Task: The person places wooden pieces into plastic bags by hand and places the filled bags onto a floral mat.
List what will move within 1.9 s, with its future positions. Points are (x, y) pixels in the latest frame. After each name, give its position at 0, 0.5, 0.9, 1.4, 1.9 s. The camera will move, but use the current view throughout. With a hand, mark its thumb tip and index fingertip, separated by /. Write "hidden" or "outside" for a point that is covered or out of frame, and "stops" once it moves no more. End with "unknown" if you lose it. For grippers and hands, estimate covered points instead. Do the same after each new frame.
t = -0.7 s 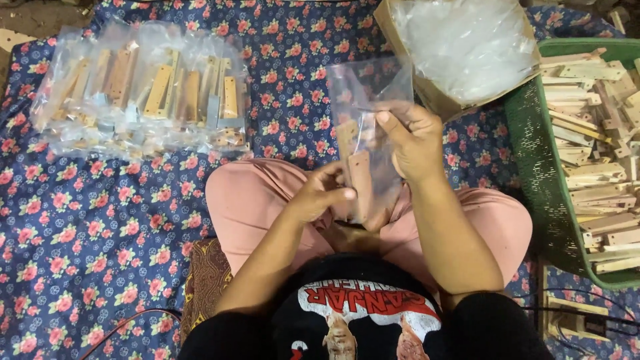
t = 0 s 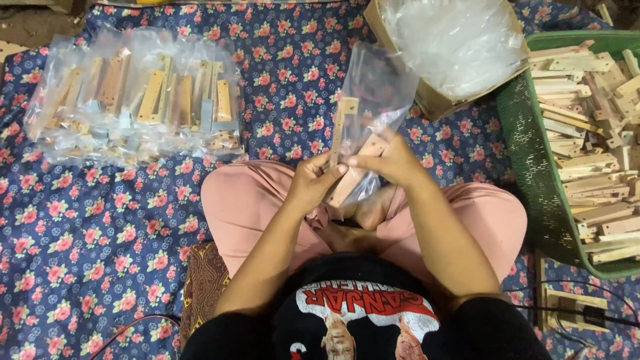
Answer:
clear plastic bag with wooden pieces: (366, 132) (338, 142) (367, 154) (358, 147) (297, 125)
left hand: (342, 172)/(341, 156) (342, 181)/(339, 168) (343, 208)/(345, 206) (329, 206)/(340, 195) (343, 169)/(336, 145)
right hand: (351, 164)/(359, 126) (358, 161)/(357, 146) (391, 128)/(391, 131) (386, 132)/(387, 133) (317, 93)/(330, 88)

